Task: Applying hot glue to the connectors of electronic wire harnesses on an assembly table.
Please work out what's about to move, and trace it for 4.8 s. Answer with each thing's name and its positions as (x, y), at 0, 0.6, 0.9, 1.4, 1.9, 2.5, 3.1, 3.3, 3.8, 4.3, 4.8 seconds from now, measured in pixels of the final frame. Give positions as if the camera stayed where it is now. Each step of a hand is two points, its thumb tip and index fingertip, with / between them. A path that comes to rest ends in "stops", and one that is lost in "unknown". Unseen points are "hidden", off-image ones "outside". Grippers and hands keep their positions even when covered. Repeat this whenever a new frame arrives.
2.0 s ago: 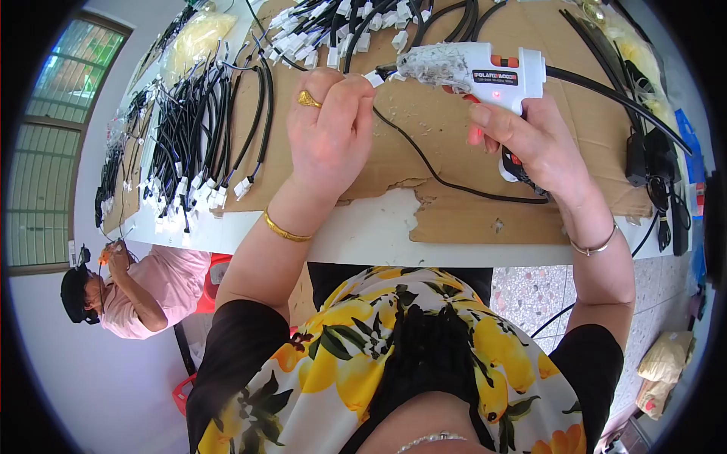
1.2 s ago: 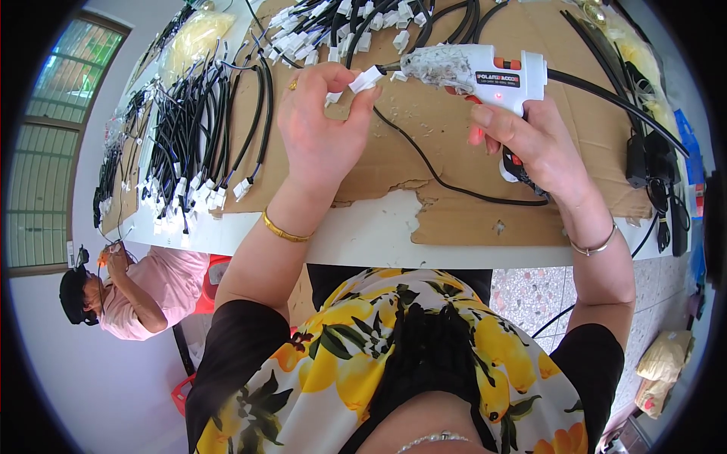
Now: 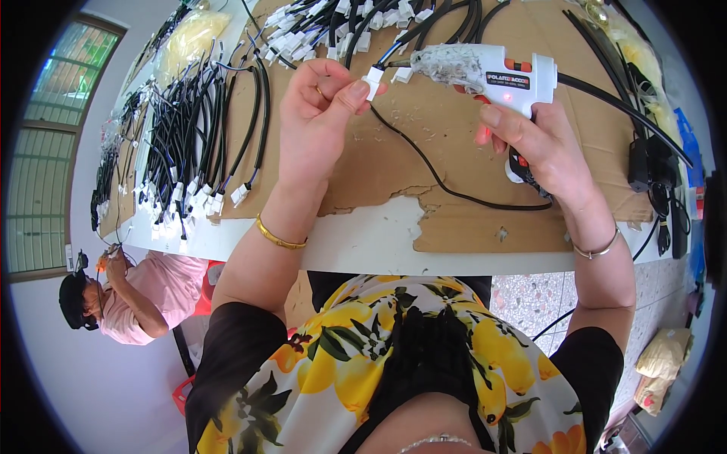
white hot glue gun: (502, 77) (504, 79) (499, 82) (496, 78) (508, 72) (498, 78) (497, 77) (507, 70) (518, 68) (513, 70) (509, 75)
black wire harness with white connector: (432, 20) (417, 19) (416, 21) (422, 23) (393, 12) (412, 20) (412, 20) (393, 15) (427, 18) (430, 18) (438, 24)
left hand: (362, 84)/(347, 74) (351, 84)/(352, 76) (350, 86)/(354, 80) (352, 90)/(355, 80) (346, 80)/(343, 71) (357, 87)/(357, 81) (356, 89)/(357, 82) (355, 84)/(345, 75) stops
right hand: (487, 112)/(477, 117) (487, 114)/(475, 113) (482, 119)/(473, 117) (484, 114)/(465, 113) (498, 107)/(464, 96) (487, 109)/(476, 132) (483, 108)/(473, 123) (495, 103)/(467, 102) (511, 98)/(471, 82) (507, 104)/(468, 89) (500, 110)/(461, 96)

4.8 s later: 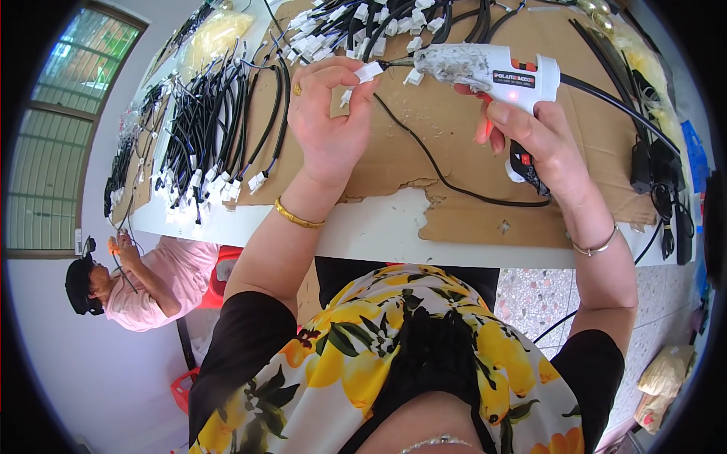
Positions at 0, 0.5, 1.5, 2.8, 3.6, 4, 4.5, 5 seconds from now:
white hot glue gun: (508, 75) (503, 77) (515, 72) (524, 54) (518, 57) (514, 57) (511, 58) (507, 65)
black wire harness with white connector: (445, 30) (446, 28) (446, 26) hidden (216, 105) (223, 124) hidden hidden
left hand: (371, 80)/(355, 80) (374, 80)/(358, 80) (378, 82)/(356, 79) (116, 27)/(111, 31) (188, 143)/(185, 143) (203, 164)/(196, 163) (177, 111)/(175, 112) (105, 17)/(107, 18)
right hand: (499, 106)/(465, 95) (489, 105)/(481, 126) (505, 100)/(472, 90) (527, 73)/(487, 56) (520, 78)/(482, 67) (518, 76)/(484, 65) (515, 79)/(481, 70) (508, 88)/(475, 80)

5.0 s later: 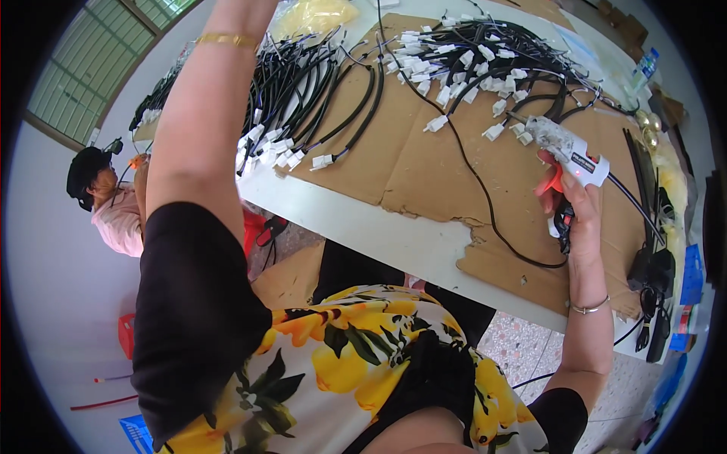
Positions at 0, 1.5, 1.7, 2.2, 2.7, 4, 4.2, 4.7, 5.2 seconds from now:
left hand: outside (297, 150)/(299, 126) (291, 154)/(292, 128) (278, 125)/(277, 114) (306, 102)/(304, 90) (265, 89)/(278, 69) (248, 80)/(259, 66) (228, 89)/(228, 90) (221, 92)/(224, 89)
right hand: (570, 172)/(544, 155) (570, 166)/(543, 149) (570, 169)/(544, 152) (568, 168)/(543, 152) (565, 174)/(543, 156) (567, 174)/(549, 158) (570, 176)/(549, 158) (583, 162)/(559, 152) (579, 153)/(556, 145)

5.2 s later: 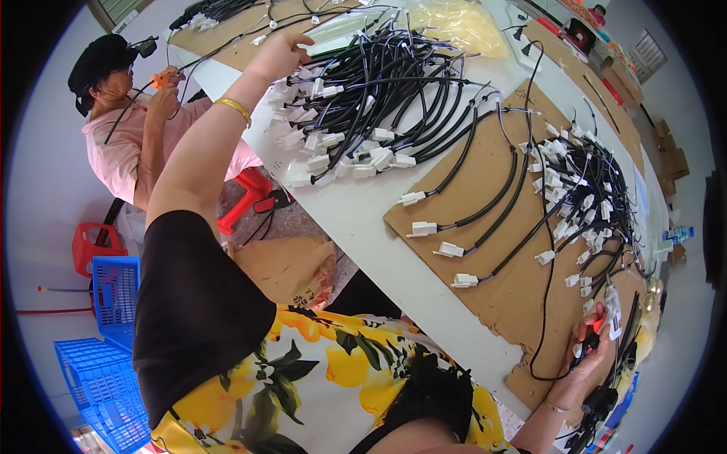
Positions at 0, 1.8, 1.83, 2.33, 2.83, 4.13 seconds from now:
black wire harness with white connector: (508, 210) (508, 210) (508, 210) (508, 210) (508, 210) (466, 154)
black wire harness with white connector: (491, 204) (491, 204) (491, 204) (491, 204) (491, 204) (458, 149)
black wire harness with white connector: (461, 159) (461, 159) (461, 159) (461, 159) (461, 159) (442, 131)
left hand: (310, 50)/(313, 47) (286, 59)/(289, 55) (286, 58)/(288, 55) (288, 50)/(288, 49) (274, 33)/(275, 32) (469, 150)/(473, 146)

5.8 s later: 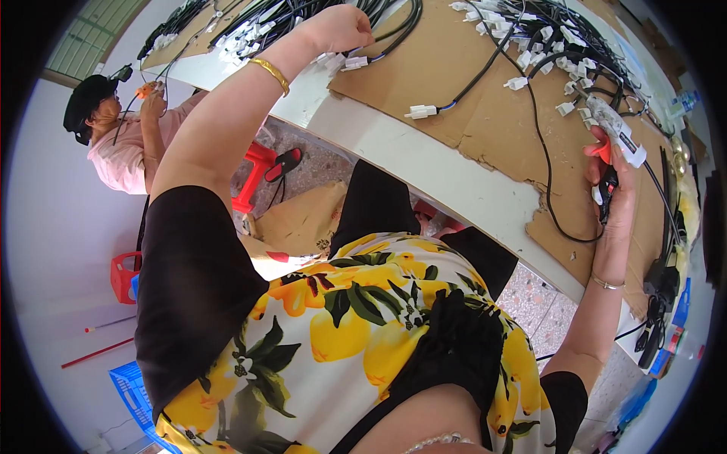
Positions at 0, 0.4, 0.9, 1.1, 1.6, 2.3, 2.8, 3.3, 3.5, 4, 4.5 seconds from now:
white hot glue gun: (618, 134) (617, 134) (620, 133) (617, 135) (615, 133) (615, 135) (613, 135) (623, 130) (632, 133) (631, 130) (640, 148)
black wire harness with white connector: (479, 75) (479, 75) (479, 75) (488, 72) (496, 70) (464, 39) (440, 21) (433, 36) stops
black wire harness with white connector: (407, 31) (409, 33) (408, 27) (422, 21) (422, 21) (422, 21) (422, 21) hidden hidden hidden hidden
black wire harness with white connector: (395, 30) (400, 28) (401, 23) (410, 21) hidden hidden hidden hidden hidden hidden hidden
black wire harness with white connector: (554, 57) (554, 57) (554, 57) (554, 57) (554, 57) (554, 57) (554, 57) (554, 57) (554, 57) (558, 63) (583, 59)
left hand: (368, 40)/(362, 37) (391, 50)/(386, 39) (392, 56)/(378, 44) (436, 111)/(437, 97) (416, 102)/(442, 80) outside (396, 57)/(402, 34) (395, 67)/(408, 39) (477, 74)/(479, 53) (526, 82)/(519, 76) (541, 98)/(555, 90)
right hand: (617, 146)/(596, 128) (617, 146)/(591, 131) (615, 145)/(592, 128) (614, 146)/(590, 130) (614, 144)/(590, 128) (613, 145)/(590, 131) (612, 145)/(588, 131) (617, 140)/(592, 127) (625, 137)/(603, 123) (627, 138)/(604, 124) (636, 154)/(613, 134)

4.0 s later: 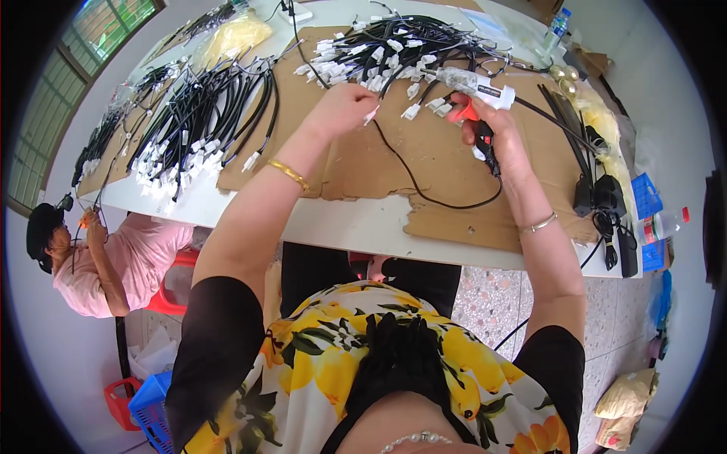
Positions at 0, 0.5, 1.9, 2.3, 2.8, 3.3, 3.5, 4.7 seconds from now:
white hot glue gun: (482, 90) (501, 99) (446, 96) stops
black wire harness with white connector: (396, 75) (407, 58) (361, 53) stops
left hand: (376, 107)/(371, 106) (385, 115)/(398, 101) (368, 104)/(364, 94) (369, 110)/(363, 99) unknown
right hand: (478, 99)/(456, 102) (496, 108)/(472, 105) (437, 113)/(424, 112) (437, 117)/(424, 115) (434, 116)/(424, 115) (432, 115)/(424, 115) (430, 115)/(426, 114) (430, 118)/(431, 120)

